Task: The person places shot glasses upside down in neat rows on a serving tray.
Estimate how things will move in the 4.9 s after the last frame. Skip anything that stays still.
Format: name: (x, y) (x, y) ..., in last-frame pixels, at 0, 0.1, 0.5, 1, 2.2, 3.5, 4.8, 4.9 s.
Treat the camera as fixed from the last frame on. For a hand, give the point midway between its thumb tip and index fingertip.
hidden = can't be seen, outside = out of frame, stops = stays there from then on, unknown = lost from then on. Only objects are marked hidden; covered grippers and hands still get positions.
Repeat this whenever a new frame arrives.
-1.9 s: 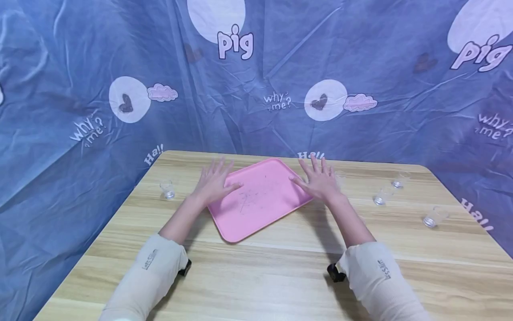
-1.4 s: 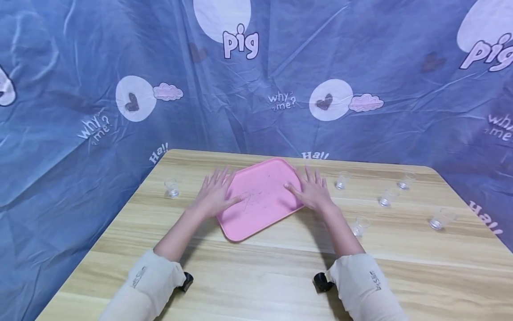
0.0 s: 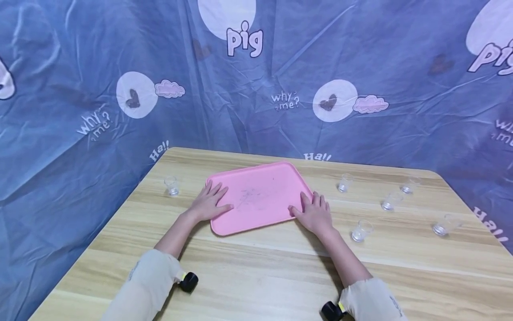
left hand: (233, 197) (232, 195) (231, 193) (230, 199) (230, 196) (229, 197) (171, 171) (171, 177)
right hand: (303, 201) (302, 202) (301, 201) (298, 195) (298, 204) (310, 198) (316, 201) (317, 202)

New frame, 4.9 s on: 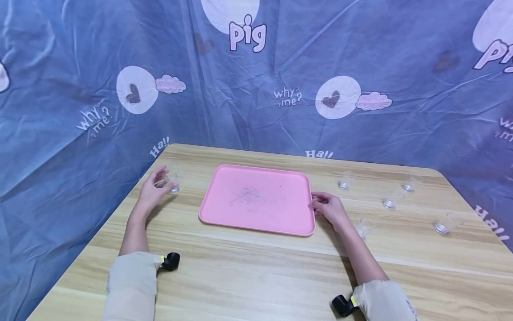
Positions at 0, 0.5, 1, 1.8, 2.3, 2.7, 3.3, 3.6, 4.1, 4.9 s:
clear shot glass: (173, 183) (173, 183) (173, 183) (175, 183) (184, 181) (198, 178) (214, 176) (217, 175) (221, 180) (219, 183)
left hand: (172, 174) (176, 186) (176, 188) (179, 189) (189, 186) (201, 181) (213, 178) (213, 174) (223, 174) (224, 177)

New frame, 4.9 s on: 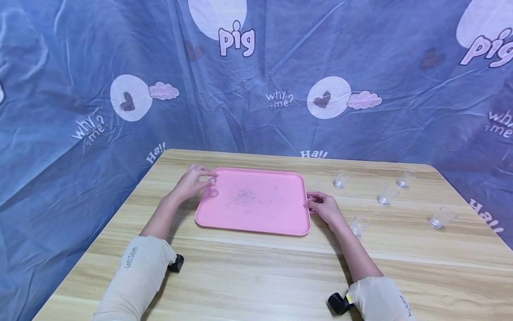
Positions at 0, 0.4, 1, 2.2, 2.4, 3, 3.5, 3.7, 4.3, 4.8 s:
left hand: (218, 180) (217, 180) (217, 180) (208, 191) stops
right hand: (314, 200) (314, 200) (314, 199) (314, 199) (314, 199) (317, 192) (354, 187) (365, 200) (358, 227) (359, 233)

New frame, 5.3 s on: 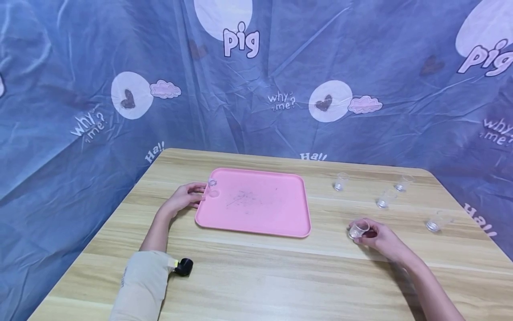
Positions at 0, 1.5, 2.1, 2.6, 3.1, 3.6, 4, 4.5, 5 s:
clear shot glass: (358, 229) (304, 192) (276, 184) (258, 182) (246, 183) (239, 185) (238, 188) (228, 184) (226, 187)
right hand: (359, 235) (307, 198) (279, 191) (262, 188) (251, 187) (249, 185) (244, 184) (227, 181) (225, 183)

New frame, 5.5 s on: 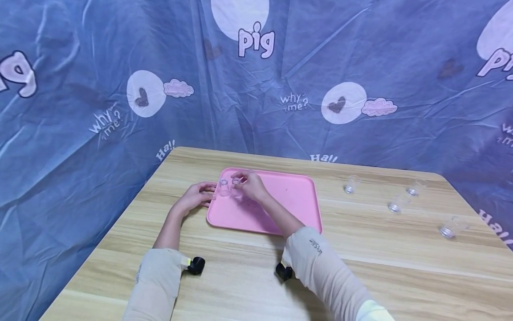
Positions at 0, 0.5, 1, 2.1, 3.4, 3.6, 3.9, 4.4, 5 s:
clear shot glass: (351, 185) (351, 185) (351, 185) (351, 185) (352, 186) (352, 186) (352, 186) (350, 185) (335, 178)
right hand: (236, 183) (237, 182) (267, 173) (358, 172) (358, 190) (358, 190) (358, 190) (356, 189) (340, 181)

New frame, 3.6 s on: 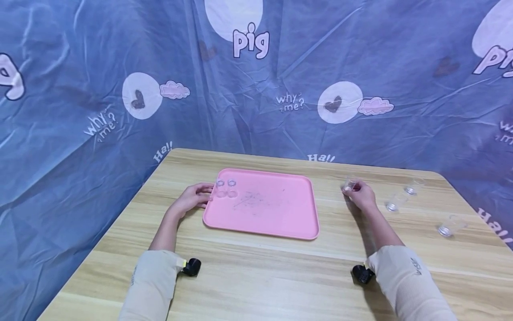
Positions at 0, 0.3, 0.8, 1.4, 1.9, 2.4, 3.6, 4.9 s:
clear shot glass: (349, 185) (349, 185) (347, 185) (332, 178) (310, 173) (291, 175) (262, 180) (256, 185)
right hand: (355, 189) (355, 189) (353, 188) (337, 181) (315, 176) (294, 179) (266, 186) (258, 182)

